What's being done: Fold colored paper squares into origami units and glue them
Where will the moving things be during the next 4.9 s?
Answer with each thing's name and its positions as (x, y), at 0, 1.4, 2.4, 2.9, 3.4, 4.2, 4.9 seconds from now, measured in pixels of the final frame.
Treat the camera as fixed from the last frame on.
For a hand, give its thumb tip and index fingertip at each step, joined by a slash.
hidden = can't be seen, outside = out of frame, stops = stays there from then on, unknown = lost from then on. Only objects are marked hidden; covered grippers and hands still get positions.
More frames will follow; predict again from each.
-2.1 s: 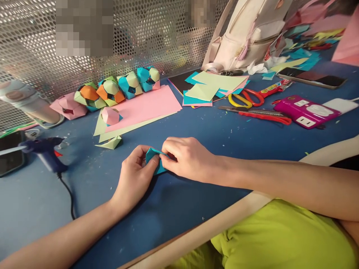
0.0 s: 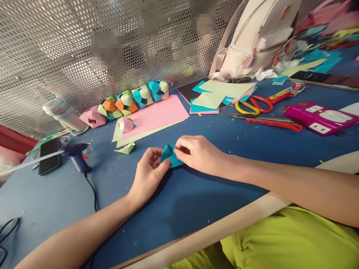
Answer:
blue folded paper unit: (170, 156) (173, 168) (176, 175) (175, 169) (176, 165) (171, 164) (169, 161)
left hand: (170, 158)/(166, 155) (168, 156)/(171, 158) (172, 160)/(176, 162) (174, 161)/(175, 161) (173, 160)/(172, 159) (171, 157)/(172, 160) (165, 155)/(163, 159)
right hand: (177, 150)/(182, 155) (172, 153)/(174, 160) (175, 156)/(178, 162) (171, 154)/(174, 159) (171, 148)/(173, 155) (176, 155)/(181, 161) (174, 154)/(181, 158)

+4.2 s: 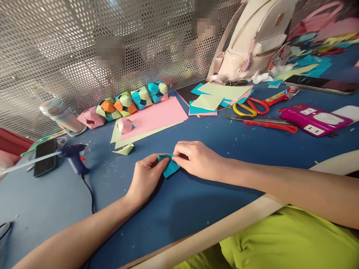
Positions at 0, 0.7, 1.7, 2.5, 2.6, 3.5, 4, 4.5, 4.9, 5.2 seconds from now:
blue folded paper unit: (170, 165) (168, 162) (170, 162) (167, 162) (166, 157) (168, 150) (170, 142) (171, 140) (170, 144) (168, 151)
light green folded paper unit: (125, 149) (125, 149) (125, 149) (125, 149) (125, 149) (124, 151) (143, 156) (162, 179) (159, 180) (151, 170)
left hand: (170, 158)/(171, 161) (165, 156)/(163, 160) (167, 156)/(171, 155) (165, 160)/(168, 154) (165, 158)/(165, 150) (125, 152)/(125, 152) (135, 164)/(143, 158) (158, 164)/(157, 163) (153, 174)/(156, 175) (149, 164)/(148, 167)
right hand: (175, 157)/(181, 162) (174, 155)/(180, 159) (172, 155)/(182, 160) (172, 158)/(181, 162) (172, 153)/(182, 157) (175, 145)/(185, 149) (176, 139)/(186, 144) (177, 137)/(187, 143) (176, 140)/(184, 144) (175, 147)/(180, 150)

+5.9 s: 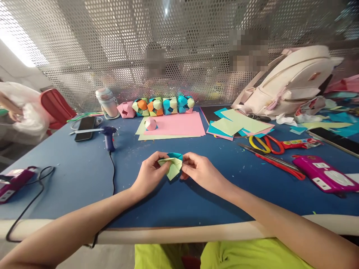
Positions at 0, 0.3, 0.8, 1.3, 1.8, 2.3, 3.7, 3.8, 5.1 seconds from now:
blue folded paper unit: (176, 157) (176, 159) (186, 153) (180, 157) (177, 164) (178, 167) (172, 165) (173, 166) (180, 174)
light green folded paper unit: (172, 167) (172, 171) (161, 160) (167, 163) (169, 171) (170, 165) (174, 175) (174, 176) (172, 166)
left hand: (170, 161)/(170, 162) (170, 166)/(171, 166) (161, 155)/(160, 158) (167, 161)/(172, 155) (175, 166)/(175, 161) (175, 168)/(178, 163) (171, 167)/(173, 160) (172, 168)/(174, 161) (179, 170)/(173, 168)
right hand: (180, 165)/(179, 165) (179, 165)/(178, 163) (189, 151)/(190, 156) (185, 156)/(184, 158) (185, 161)/(185, 160) (186, 159)/(184, 160) (178, 167)/(180, 156) (176, 170)/(177, 161) (184, 161)/(185, 165)

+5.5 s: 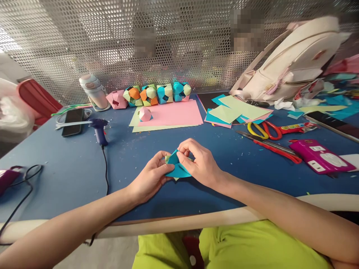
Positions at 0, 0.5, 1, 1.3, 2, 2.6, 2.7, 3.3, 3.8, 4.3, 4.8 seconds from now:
blue folded paper unit: (177, 167) (175, 166) (171, 163) (172, 157) (174, 153) (170, 160) (171, 159) (169, 161) (171, 161) (170, 165) (172, 163)
light green folded paper unit: (168, 159) (167, 158) (163, 157) (167, 149) (175, 143) (175, 166) (175, 167) (170, 170) (172, 172) (174, 173) (176, 173)
left hand: (177, 163)/(170, 161) (176, 161)/(169, 161) (170, 158)/(166, 157) (173, 158)/(168, 153) (174, 156)/(168, 155) (172, 158)/(166, 158) (172, 159)/(167, 158) (171, 157)/(166, 160) (173, 159)/(168, 159) (172, 154)/(175, 152) (177, 161)/(174, 158)
right hand: (181, 153)/(182, 156) (179, 154)/(181, 156) (176, 162)/(182, 164) (178, 156)/(186, 161) (176, 157)/(178, 164) (173, 154)/(175, 155) (174, 152)/(177, 158) (173, 158)/(177, 162) (176, 154)/(181, 161) stops

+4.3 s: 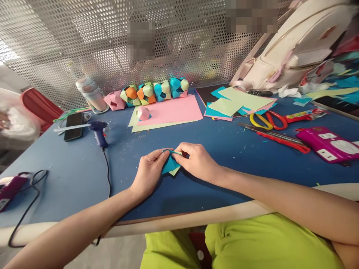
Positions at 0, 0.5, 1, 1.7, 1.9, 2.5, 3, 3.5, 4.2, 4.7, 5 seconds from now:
blue folded paper unit: (170, 163) (172, 161) (165, 154) (167, 157) (167, 157) (172, 161) (174, 152) (171, 164) (171, 159) (168, 159) (164, 160)
light green folded paper unit: (174, 171) (176, 171) (170, 161) (173, 162) (172, 163) (176, 171) (177, 165) (168, 172) (167, 146) (175, 166) (169, 172)
left hand: (170, 152)/(174, 150) (176, 159)/(174, 156) (168, 151)/(161, 153) (169, 153)/(168, 150) (169, 152)/(167, 151) (176, 158)/(174, 157) (173, 157)/(175, 150) (171, 159)/(171, 163) (170, 152)/(170, 155) (169, 152)/(171, 156) (157, 151)/(164, 153)
right hand: (174, 153)/(179, 160) (176, 152)/(181, 160) (176, 148)/(180, 155) (179, 152)/(185, 158) (178, 154)/(185, 161) (174, 153)/(177, 159) (178, 146)/(182, 153) (173, 158)/(176, 160) (175, 153)/(180, 159) (174, 151)/(182, 160) (156, 132)/(158, 134)

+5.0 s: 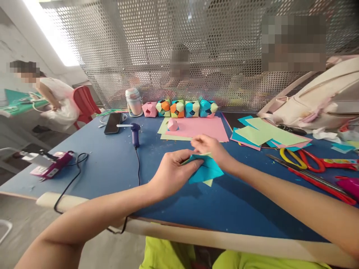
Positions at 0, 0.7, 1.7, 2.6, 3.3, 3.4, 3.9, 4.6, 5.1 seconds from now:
blue folded paper unit: (205, 170) (178, 198) (182, 160) (181, 163) stops
light green folded paper unit: (209, 182) (183, 214) (187, 165) (186, 167) stops
dark blue hot glue gun: (135, 129) (137, 128) (207, 162) (202, 166) (201, 168) stops
left hand: (201, 160)/(205, 163) (173, 185)/(179, 185) (182, 154)/(177, 161) (181, 157)/(176, 164) (182, 159)/(176, 166) (182, 159)/(176, 166) (182, 160)/(178, 166) (181, 159)/(177, 166) (180, 158)/(178, 165)
right hand: (190, 143)/(190, 145) (134, 134)/(138, 134) (203, 169)/(207, 171) (201, 172)/(205, 175) (201, 174)/(205, 177) (201, 174)/(206, 178) stops

